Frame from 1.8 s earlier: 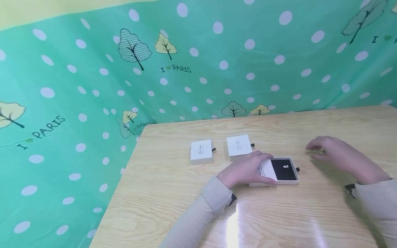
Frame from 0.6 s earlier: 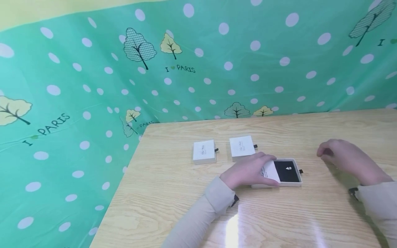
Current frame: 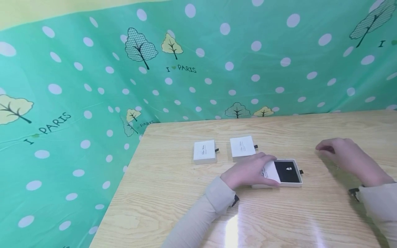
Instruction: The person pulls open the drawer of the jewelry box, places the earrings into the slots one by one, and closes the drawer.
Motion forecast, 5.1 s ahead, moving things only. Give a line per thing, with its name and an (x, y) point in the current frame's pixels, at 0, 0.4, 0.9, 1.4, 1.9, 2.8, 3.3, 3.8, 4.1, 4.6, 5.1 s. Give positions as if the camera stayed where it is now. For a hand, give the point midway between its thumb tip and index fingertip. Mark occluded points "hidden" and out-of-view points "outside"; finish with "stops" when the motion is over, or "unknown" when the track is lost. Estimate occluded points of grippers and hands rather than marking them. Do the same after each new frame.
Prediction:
small silver earring: hidden hidden hidden hidden (284, 161) hidden hidden (277, 169) stops
right hand: (319, 152) (317, 151) (313, 148) (303, 155) (284, 163) (275, 168) (274, 169) (278, 163) (286, 161) (299, 169) (299, 175)

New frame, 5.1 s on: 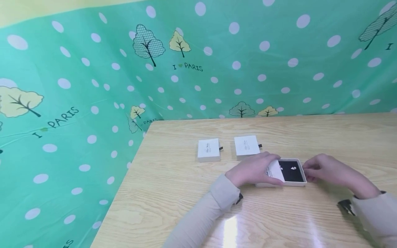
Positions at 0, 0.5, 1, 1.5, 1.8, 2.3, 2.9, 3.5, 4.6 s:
white drawer jewelry box: (282, 173) (281, 171) (280, 171) (278, 171) (277, 171) (274, 171) (274, 171) (271, 172) (270, 172)
left hand: (283, 172) (281, 171) (281, 171) (282, 172) (281, 171) (281, 171) (282, 173) (275, 169) (267, 173)
right hand: (303, 175) (300, 171) (299, 171) (294, 172) (288, 173) (280, 175) (278, 166) (274, 165) (272, 174)

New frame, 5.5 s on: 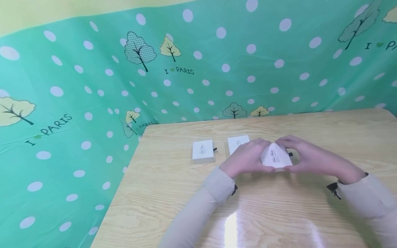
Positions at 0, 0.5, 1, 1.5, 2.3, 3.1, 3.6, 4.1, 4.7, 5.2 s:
white drawer jewelry box: (276, 157) (280, 148) (282, 144) (282, 142) (280, 143) stops
left hand: (273, 159) (277, 151) (279, 145) (278, 145) (278, 145) (274, 138) (259, 138) (241, 139) (222, 141) (207, 142)
right hand: (279, 158) (283, 150) (285, 144) (284, 143) (283, 143) (277, 139) (265, 140) (249, 141) (230, 144) (216, 146)

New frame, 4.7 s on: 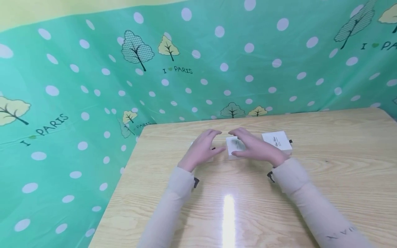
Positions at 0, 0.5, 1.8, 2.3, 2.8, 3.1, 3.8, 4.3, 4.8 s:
white drawer jewelry box: (203, 153) (203, 153) (202, 150) (201, 150) (201, 148) (204, 146) (220, 150) (232, 156) (242, 163)
left hand: (221, 140) (205, 141) (198, 151) (198, 151) (198, 150) (201, 147) (215, 150) (227, 157) (238, 164)
right hand: (228, 143) (215, 145) (206, 149) (206, 150) (205, 149) (208, 148) (225, 149) (238, 156) (249, 164)

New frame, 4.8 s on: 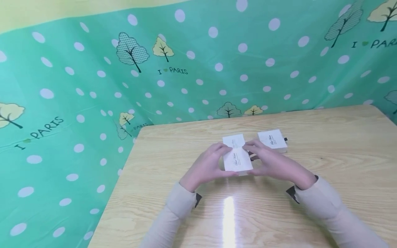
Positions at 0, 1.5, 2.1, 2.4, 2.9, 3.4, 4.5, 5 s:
white drawer jewelry box: (238, 161) (245, 172) (246, 172) (246, 172) (246, 172) (247, 172) (248, 172) (250, 173)
left hand: (234, 163) (241, 174) stops
right hand: (244, 162) (252, 173) (254, 166) (255, 168) (256, 175) (258, 176) (265, 175) (268, 175)

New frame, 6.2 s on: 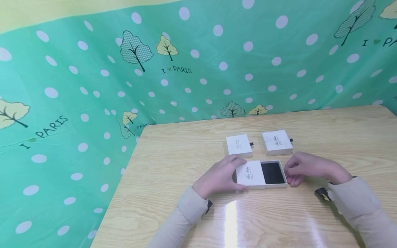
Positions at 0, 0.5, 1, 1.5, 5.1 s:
left hand: (245, 176) (245, 177) (245, 176) (246, 176) (259, 175)
right hand: (286, 179) (288, 179) (288, 179) (286, 167) unknown

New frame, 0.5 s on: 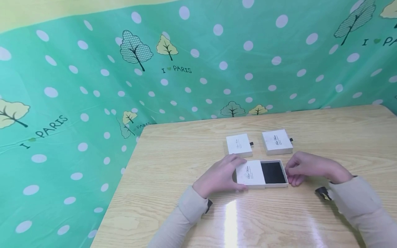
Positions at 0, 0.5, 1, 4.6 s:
left hand: (245, 176) (245, 176) (246, 176) (259, 175)
right hand: (287, 179) (288, 179) (286, 167) unknown

